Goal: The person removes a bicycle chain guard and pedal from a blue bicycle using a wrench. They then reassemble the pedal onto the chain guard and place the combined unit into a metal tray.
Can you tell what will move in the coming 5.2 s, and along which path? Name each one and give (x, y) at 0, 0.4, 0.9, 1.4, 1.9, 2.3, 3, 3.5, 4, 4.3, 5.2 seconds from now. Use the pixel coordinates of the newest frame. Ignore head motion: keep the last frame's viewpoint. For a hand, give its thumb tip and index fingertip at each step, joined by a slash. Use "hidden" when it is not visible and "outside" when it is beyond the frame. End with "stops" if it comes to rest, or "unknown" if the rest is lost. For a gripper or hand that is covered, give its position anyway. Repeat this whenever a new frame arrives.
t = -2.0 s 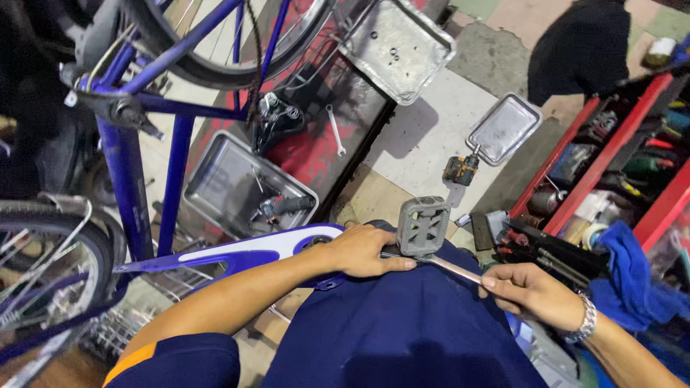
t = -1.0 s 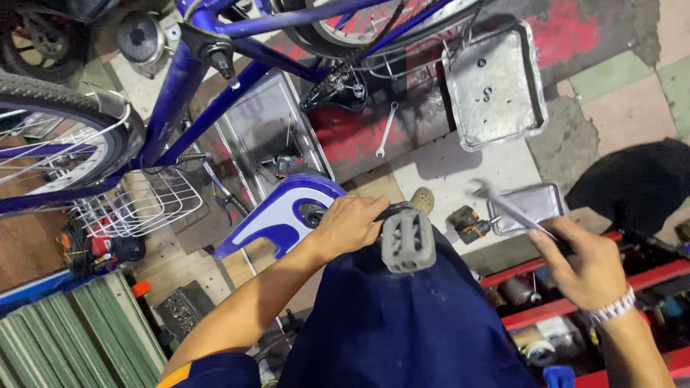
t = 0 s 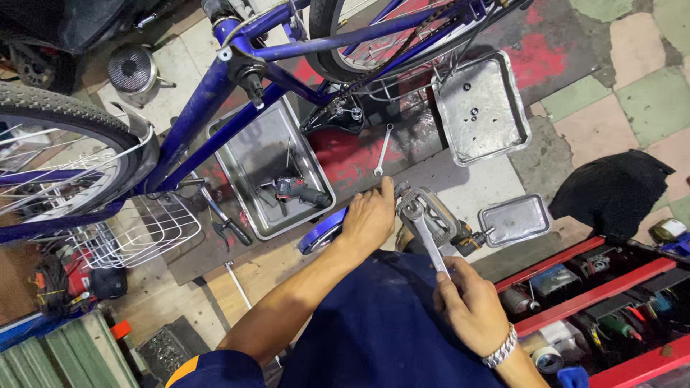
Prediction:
blue and white chain guard with black crank and grey pedal: (326, 230) (345, 269) (397, 248) (415, 222) (431, 185) (399, 220) (396, 276) (371, 286) (372, 256) (363, 255) (358, 273)
large silver combination wrench: (429, 245) (441, 235) (437, 239) (405, 229) (424, 224) (432, 246) hidden hidden hidden (367, 300) (394, 212)
left hand: (384, 207)/(383, 181) (396, 204)/(388, 182) (396, 183)/(403, 175) (398, 176)/(413, 174) (414, 189)/(424, 194) (410, 228)/(427, 209) (384, 311)/(407, 312) (360, 330)/(386, 320) (379, 300)/(383, 285) (349, 265)/(380, 260) (374, 199)/(376, 210)
right hand: (442, 275)/(437, 265) (449, 263)/(444, 258) (444, 254)/(430, 255) (406, 246)/(394, 244) (414, 240)/(406, 228) (431, 268)/(423, 257) (424, 297)/(412, 297) (409, 294)/(396, 301) (384, 294)/(371, 308) (381, 296)/(367, 313) (398, 232)/(393, 257)

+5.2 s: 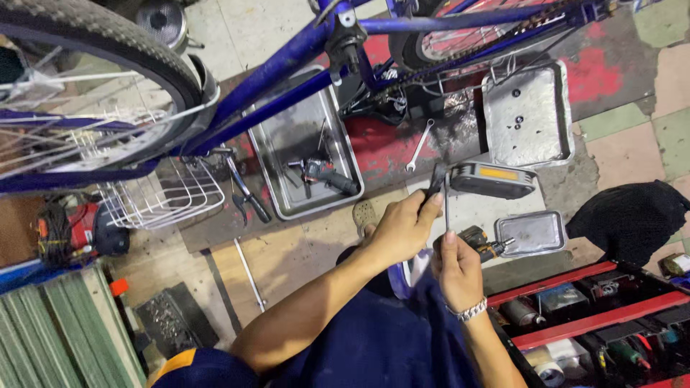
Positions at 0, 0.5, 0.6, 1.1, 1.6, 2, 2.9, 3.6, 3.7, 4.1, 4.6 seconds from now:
blue and white chain guard with black crank and grey pedal: (408, 272) (417, 256) (413, 246) (408, 252) (427, 212) (437, 218) (442, 240) (444, 243) (444, 242) (433, 240) (409, 224)
large silver combination wrench: (447, 213) (432, 215) (451, 231) (434, 202) (496, 166) (508, 171) (511, 181) (514, 181) (516, 182) (522, 186) (506, 198)
left hand: (438, 198)/(432, 210) (428, 189)/(420, 202) (415, 183)/(415, 194) (427, 176)/(420, 189) (389, 211)/(378, 195) (388, 235)/(383, 220) (386, 278)/(359, 212) (373, 266)/(364, 224) (373, 266)/(362, 225) (370, 275)/(362, 232) (361, 269)/(359, 267)
right hand: (450, 234)/(439, 259) (442, 240)/(439, 262) (446, 244)/(446, 268) (411, 223)/(415, 203) (471, 193)/(460, 184) (490, 201)/(472, 186) (484, 221)/(465, 202) (480, 227)/(464, 205) (478, 227)/(463, 203) (468, 221)/(456, 196) (468, 197)/(463, 190)

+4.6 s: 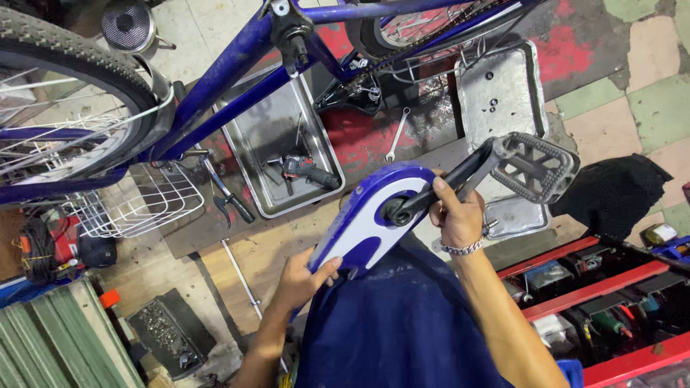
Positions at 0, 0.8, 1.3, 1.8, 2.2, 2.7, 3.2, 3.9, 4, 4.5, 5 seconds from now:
blue and white chain guard with black crank and grey pedal: (383, 213) (389, 216) (377, 217) (364, 218) (358, 220) (354, 222) (385, 249) (342, 258) (337, 256) (312, 242) (304, 244)
large silver combination wrench: (474, 180) (449, 182) (447, 191) (444, 199) (443, 200) (440, 202) (433, 217) (438, 220) (435, 220) (424, 229) (416, 238)
left hand: (338, 261)/(337, 259) (394, 236)/(382, 195) (437, 230)/(431, 204) (435, 231)/(428, 203) (431, 232)/(423, 203) (427, 233)/(419, 205) (410, 200)/(401, 190) (391, 217)/(386, 220) (389, 221)/(382, 221) (378, 241)/(366, 234) (372, 256)/(369, 244)
right hand: (437, 182)/(433, 175) (425, 195)/(427, 202) (431, 207)/(437, 215) (424, 211)/(434, 207) (421, 211)/(432, 223) (417, 214)/(430, 228) (431, 230)/(430, 233) (453, 232)/(459, 225) (450, 232)/(456, 227) (439, 234)/(444, 226) (429, 243)/(432, 236)

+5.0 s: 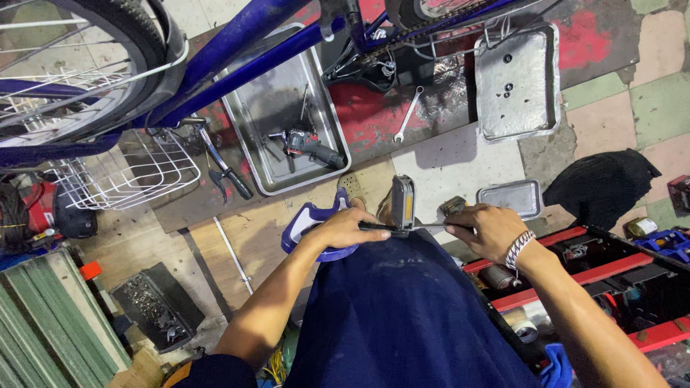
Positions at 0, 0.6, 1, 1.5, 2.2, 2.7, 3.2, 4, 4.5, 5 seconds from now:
blue and white chain guard with black crank and grey pedal: (315, 226) (293, 249) (286, 262) (290, 276) (299, 271) (299, 272) (316, 264) (290, 256) (334, 267) (343, 263)
large silver combination wrench: (433, 225) (402, 267) (387, 273) (383, 286) (387, 267) (389, 266) (394, 254) (410, 223) (413, 220) (326, 116)
left hand: (386, 242)/(380, 229) (352, 263)/(346, 262) (348, 280)/(336, 276) (342, 291)/(333, 288) (359, 282)/(337, 282) (360, 281)/(338, 283) (357, 290)/(348, 285) (361, 247)/(348, 245) (380, 254)/(369, 240) (393, 244)/(388, 223)
right hand: (448, 231)/(450, 223) (412, 276)/(423, 272) (399, 278)/(407, 274) (405, 289)/(408, 287) (405, 269)/(413, 266) (409, 267)/(413, 264) (402, 271)/(404, 268) (428, 233)/(428, 219) (435, 220)/(431, 210) (390, 215)/(378, 214)

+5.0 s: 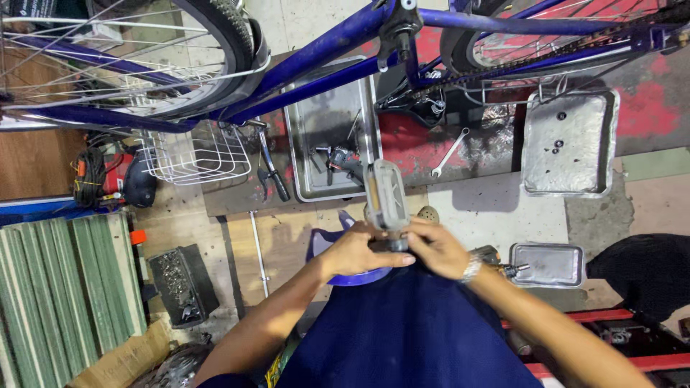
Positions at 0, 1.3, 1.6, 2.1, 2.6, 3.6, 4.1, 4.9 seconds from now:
blue and white chain guard with black crank and grey pedal: (356, 269) (435, 231) (444, 245) (378, 239) (356, 208) (350, 208) (364, 192) (375, 196)
large silver combination wrench: (369, 135) hidden (426, 210) (400, 245) (371, 205) (316, 136) (320, 137) (327, 161)
left hand: (405, 261)/(405, 243) (398, 234)/(400, 195) (413, 240)/(402, 222) (372, 242)/(380, 252) (332, 203)/(331, 185) (292, 110)/(307, 107) (329, 141)/(345, 129) (335, 166)/(346, 160)
right hand: (409, 235)/(398, 232) (411, 224)/(413, 198) (415, 236)/(413, 215) (390, 267)/(382, 234) (351, 219)/(363, 201) (344, 226)/(355, 203) (360, 208)/(364, 193) (375, 211)/(369, 197)

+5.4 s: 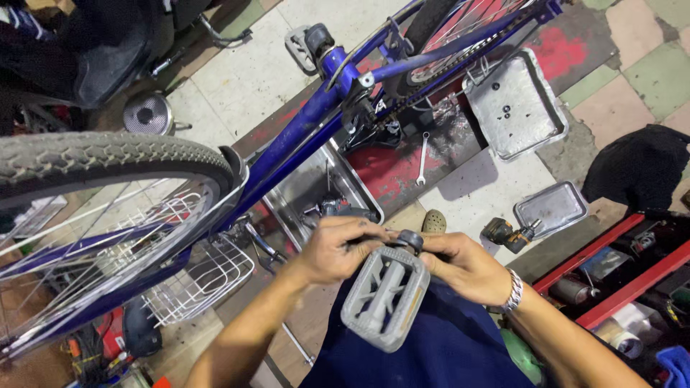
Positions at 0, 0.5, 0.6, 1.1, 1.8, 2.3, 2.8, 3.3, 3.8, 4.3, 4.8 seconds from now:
blue and white chain guard with black crank and grey pedal: (410, 244) (423, 268) (427, 266) (443, 260) (459, 278) (450, 279) (455, 289) (445, 277) (455, 288) (443, 279) (452, 288)
large silver combination wrench: (364, 239) (381, 242) (384, 243) (398, 246) (404, 246) (379, 242) (378, 222) (387, 271) (367, 211) (396, 264) (353, 215)
left hand: (382, 245)/(385, 233) (378, 221)/(378, 214) (388, 224)/(376, 203) (410, 260)/(400, 238) (403, 248)/(409, 248) (365, 243)/(355, 233) (364, 168)/(362, 189) (391, 294)/(380, 285) (354, 171)/(348, 184) (401, 296)/(393, 288) (348, 186)/(346, 203)
right hand: (417, 257)/(398, 244) (412, 236)/(401, 203) (412, 232)/(402, 204) (414, 233)/(414, 208) (432, 249)/(423, 227) (415, 239)/(414, 220) (426, 267)/(415, 253) (414, 239)/(410, 224) (424, 265)/(412, 253) (413, 241)/(405, 232) (415, 262)/(404, 256)

